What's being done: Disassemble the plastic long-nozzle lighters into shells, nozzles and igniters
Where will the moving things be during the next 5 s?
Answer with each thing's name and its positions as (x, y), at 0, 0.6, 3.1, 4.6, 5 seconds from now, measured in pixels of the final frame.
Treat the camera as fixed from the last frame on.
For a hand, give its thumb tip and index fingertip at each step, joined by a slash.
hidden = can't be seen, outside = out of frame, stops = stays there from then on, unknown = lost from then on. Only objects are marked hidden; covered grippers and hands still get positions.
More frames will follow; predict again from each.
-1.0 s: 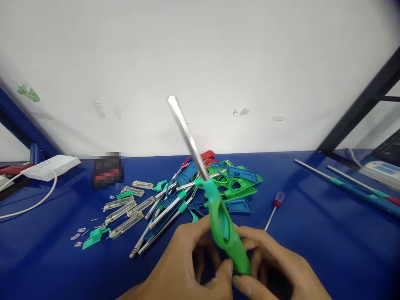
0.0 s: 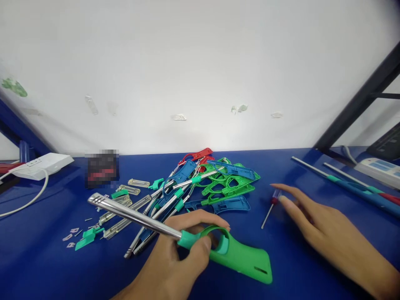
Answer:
purple-handled screwdriver: (273, 206) (302, 211) (309, 231) (305, 224) (305, 223)
left hand: (211, 231)/(226, 227) (211, 221)/(219, 217) stops
right hand: (281, 201)/(273, 190) (303, 203)/(308, 175) (331, 230)/(340, 223) (312, 228)/(329, 202) (308, 222)/(321, 199)

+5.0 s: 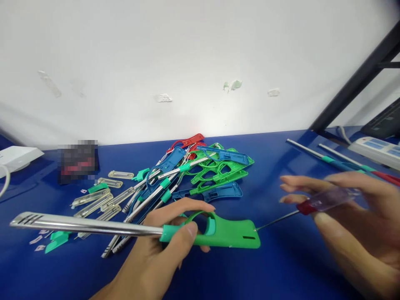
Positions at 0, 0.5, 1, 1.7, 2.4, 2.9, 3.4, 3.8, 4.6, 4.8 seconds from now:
green long-nozzle lighter: (181, 234) (181, 234) (181, 234) (182, 236) (182, 237) (184, 238) (195, 240) (194, 244) (196, 241) (192, 239)
purple-handled screwdriver: (301, 210) (303, 212) (302, 209) (327, 210) (290, 223) (293, 223) (176, 157) (57, 187) (236, 187) (265, 187)
left hand: (196, 216)/(207, 209) (197, 215)/(207, 209) (198, 218)/(207, 211) (199, 216)/(208, 209) (199, 218)/(207, 211) (199, 220)/(209, 213) (204, 235)/(221, 218) (201, 252)/(224, 228) (205, 246)/(220, 226) (201, 234)/(217, 219)
right hand: (304, 209)/(321, 183) (299, 217)/(335, 199) (286, 218)/(319, 176) (303, 207)/(323, 170) (256, 221)/(265, 211) (262, 217)/(279, 218) (168, 171)/(179, 164) (60, 208)/(65, 197) (234, 171)/(218, 172) (274, 188)/(258, 175)

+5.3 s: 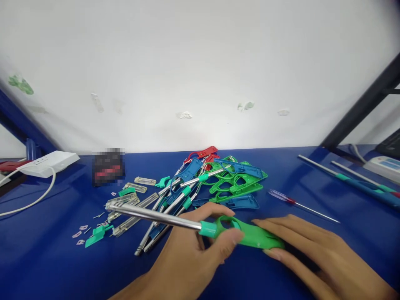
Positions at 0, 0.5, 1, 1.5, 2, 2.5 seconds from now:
green long-nozzle lighter: (217, 231) (223, 247) (226, 256) (227, 259) (237, 284) (231, 266)
left hand: (239, 228)/(235, 220) (237, 261)/(250, 228) (235, 266)/(254, 236) (237, 263)/(249, 233) (238, 273)/(267, 244) (233, 262)/(250, 225)
right hand: (271, 253)/(253, 226) (269, 258)/(262, 233) (270, 259)/(271, 234) (271, 259)/(269, 235) (273, 260)/(272, 240) (274, 262)/(273, 232)

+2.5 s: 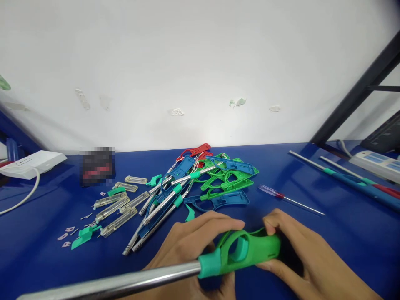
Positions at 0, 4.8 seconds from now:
green long-nozzle lighter: (220, 262) (225, 237)
left hand: (220, 257)/(237, 221) (215, 235)/(226, 233)
right hand: (262, 255)/(262, 226) (298, 218)/(276, 212)

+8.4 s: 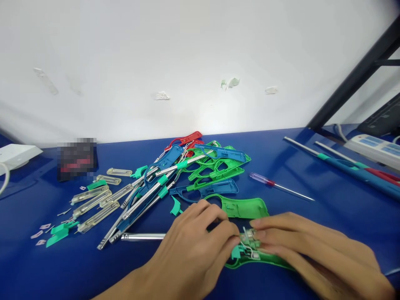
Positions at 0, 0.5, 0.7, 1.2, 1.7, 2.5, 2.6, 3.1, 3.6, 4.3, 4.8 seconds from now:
clear lighter fuel tank: (261, 236) (286, 215) (274, 217) (247, 240) (250, 239) (247, 253) (247, 253) (256, 270) (255, 271) (283, 241) (179, 208)
small pink valve lever: hidden (269, 217) (258, 218) (234, 239) (234, 237) hidden hidden hidden hidden hidden hidden
left hand: (234, 234)/(237, 240) (229, 234)/(237, 240) (233, 235)/(240, 222) (242, 248)/(241, 240) (225, 233)/(236, 244) (233, 247)/(242, 266) (232, 243)/(238, 263) (241, 259)/(239, 281) (268, 275)/(256, 284) (177, 197)/(173, 218) (121, 169)/(114, 169)
right hand: (281, 254)/(259, 246) (295, 218)/(289, 221) (283, 225)/(276, 227) (252, 249)/(240, 235) (248, 244)/(241, 231) (247, 253)/(237, 252) (245, 253)/(236, 253) (263, 296)/(261, 291) outside/(254, 284) (270, 243)/(263, 232) unknown

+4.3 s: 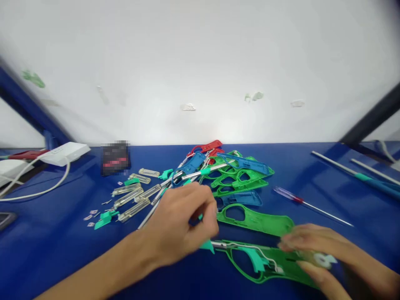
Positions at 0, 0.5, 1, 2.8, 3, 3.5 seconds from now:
green long-nozzle lighter: (222, 247) (222, 247) (222, 247) (248, 228) (253, 229) (243, 228)
clear lighter fuel tank: (314, 259) (204, 209) (142, 180) hidden hidden hidden
left hand: (208, 199)/(205, 218) (151, 169)/(144, 168) (147, 174)/(146, 168) (253, 236)/(269, 239) (269, 242)/(271, 236) (262, 243)/(255, 233)

